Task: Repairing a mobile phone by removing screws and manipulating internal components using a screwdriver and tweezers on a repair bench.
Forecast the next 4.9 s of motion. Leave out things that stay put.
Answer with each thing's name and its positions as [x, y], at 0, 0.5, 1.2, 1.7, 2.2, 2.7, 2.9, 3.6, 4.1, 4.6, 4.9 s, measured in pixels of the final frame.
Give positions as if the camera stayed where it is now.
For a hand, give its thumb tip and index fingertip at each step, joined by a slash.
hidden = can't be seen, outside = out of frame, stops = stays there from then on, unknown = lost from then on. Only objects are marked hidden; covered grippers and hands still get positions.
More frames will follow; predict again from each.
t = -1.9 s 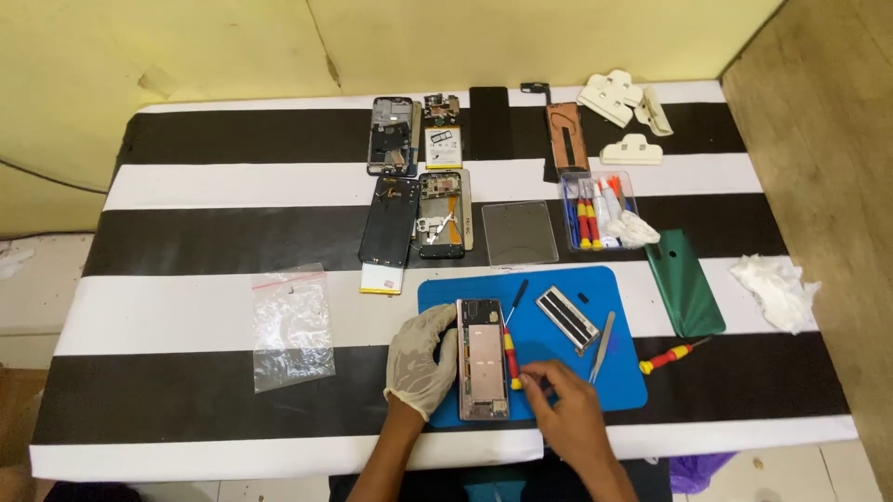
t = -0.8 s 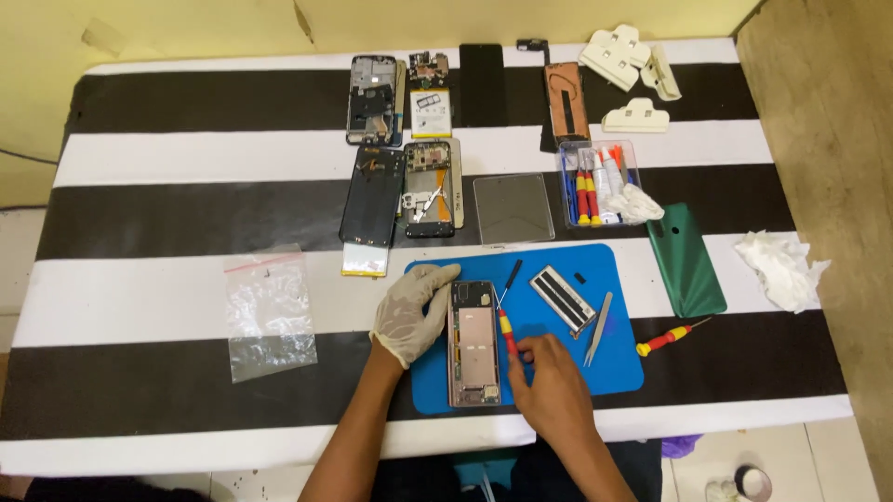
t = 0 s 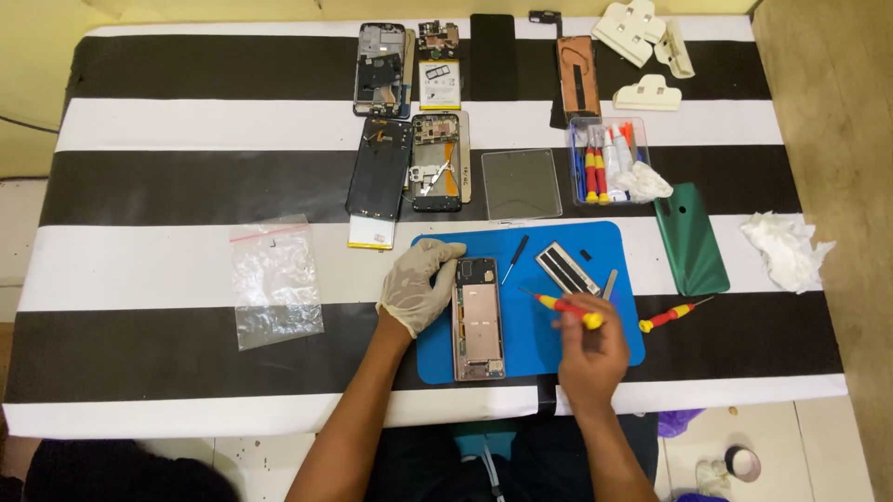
red and yellow screwdriver: [561, 305] [538, 265] [566, 175] [554, 173] [555, 225] [509, 259] stops
right hand: [570, 311]/[571, 303] [534, 276]/[559, 242] [559, 183]/[595, 142] [546, 183]/[574, 143] [548, 233]/[596, 192] [506, 264]/[543, 226] [505, 264]/[541, 228] [507, 260]/[546, 227] [509, 260]/[549, 228] [515, 258]/[555, 230] [509, 262]/[548, 231]

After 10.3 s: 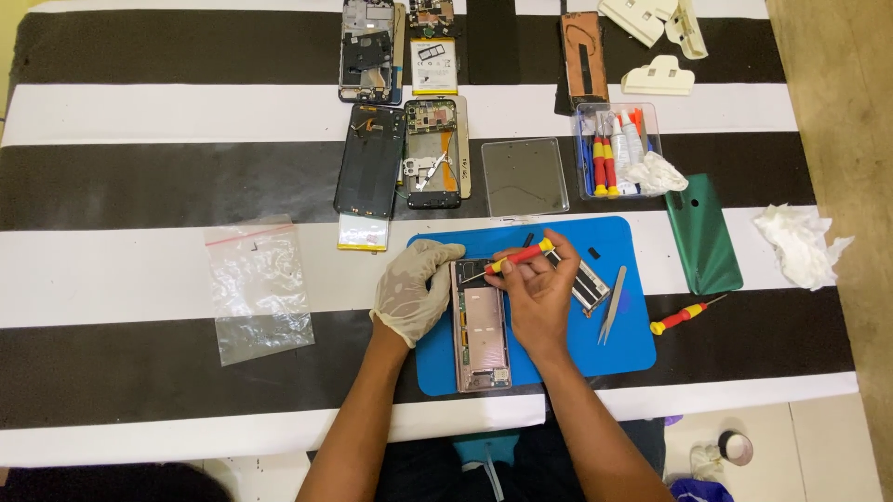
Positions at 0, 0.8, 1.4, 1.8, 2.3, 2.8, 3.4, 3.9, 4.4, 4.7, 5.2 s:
red and yellow screwdriver: [512, 259] [513, 261] [512, 260] [513, 260] [512, 262] [510, 263] [510, 262] [507, 263] [487, 279] [478, 277] [475, 268]
right hand: [508, 265]/[546, 233] [509, 266]/[547, 232] [507, 267]/[546, 233] [507, 266]/[548, 232] [507, 267]/[547, 233] [507, 269]/[546, 236] [506, 268]/[546, 235] [505, 271]/[540, 235] [480, 287]/[503, 258] [465, 283]/[481, 255] [466, 271]/[467, 245]

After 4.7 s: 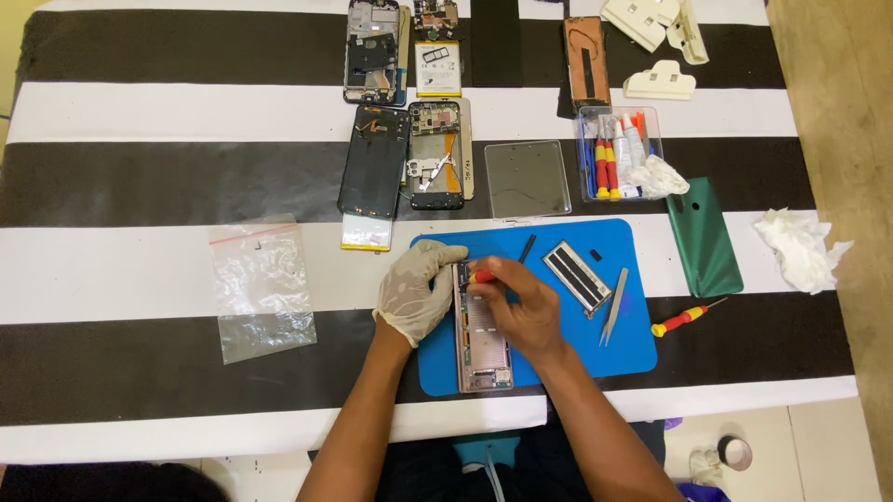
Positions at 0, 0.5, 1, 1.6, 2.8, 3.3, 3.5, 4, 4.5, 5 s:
red and yellow screwdriver: [481, 278] [478, 268] [480, 272] [461, 270] [471, 257] [462, 261] [465, 259] [465, 262] [465, 269] [471, 270]
right hand: [468, 283]/[484, 256] [469, 271]/[471, 246] [473, 279]/[482, 262] [449, 271]/[450, 252] [461, 261]/[467, 251] [451, 265]/[458, 262] [454, 264]/[470, 261] [457, 274]/[466, 264] [460, 266]/[467, 279] [466, 262]/[471, 279]

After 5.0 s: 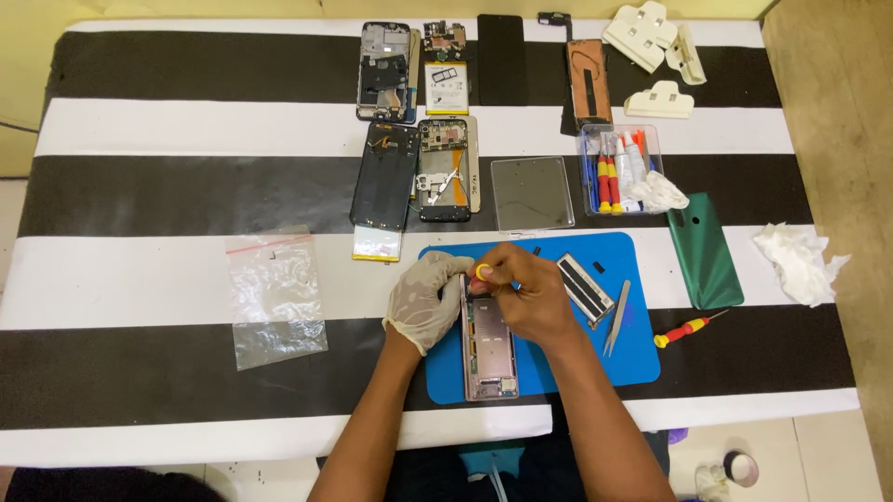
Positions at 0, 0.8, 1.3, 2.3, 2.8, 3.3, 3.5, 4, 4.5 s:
red and yellow screwdriver: [480, 279] [467, 279] [476, 273] [576, 263] [600, 298] [628, 248] [609, 204] [549, 158] [546, 157]
right hand: [475, 271]/[480, 287] [463, 274]/[471, 288] [471, 269]/[485, 284] [572, 264]/[622, 255] [591, 301]/[625, 278] [619, 256]/[670, 236] [601, 209]/[646, 190] [544, 161]/[575, 135] [542, 159]/[573, 133]

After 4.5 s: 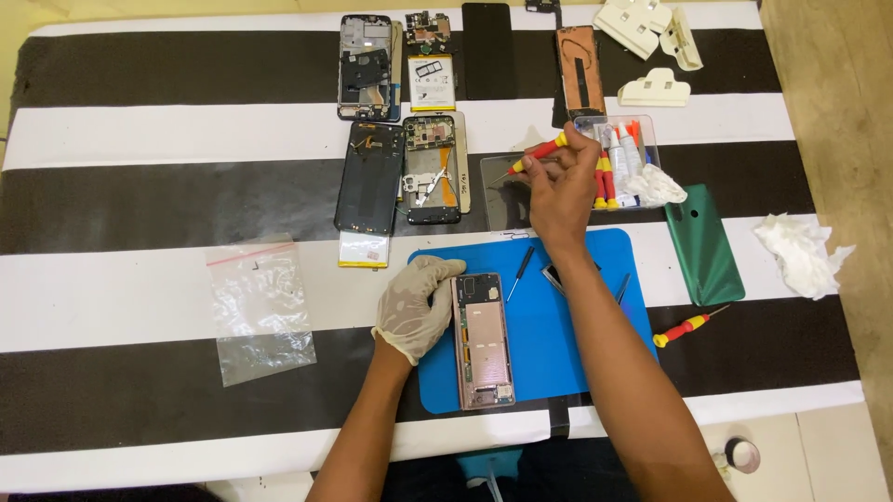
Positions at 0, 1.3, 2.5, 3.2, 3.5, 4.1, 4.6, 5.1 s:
red and yellow screwdriver: [534, 155] [533, 154] [540, 153] [540, 154] [554, 171] [534, 309] stops
metal tweezers: [609, 317] [609, 317] [609, 317] [609, 317] [609, 317] [626, 304] [619, 217] [514, 163]
right hand: [530, 157]/[561, 129] [528, 156]/[559, 128] [535, 156]/[567, 124] [536, 154]/[569, 126] [548, 173]/[582, 134] [611, 307]/[630, 315] [579, 229]/[587, 231] [514, 177]/[515, 177]

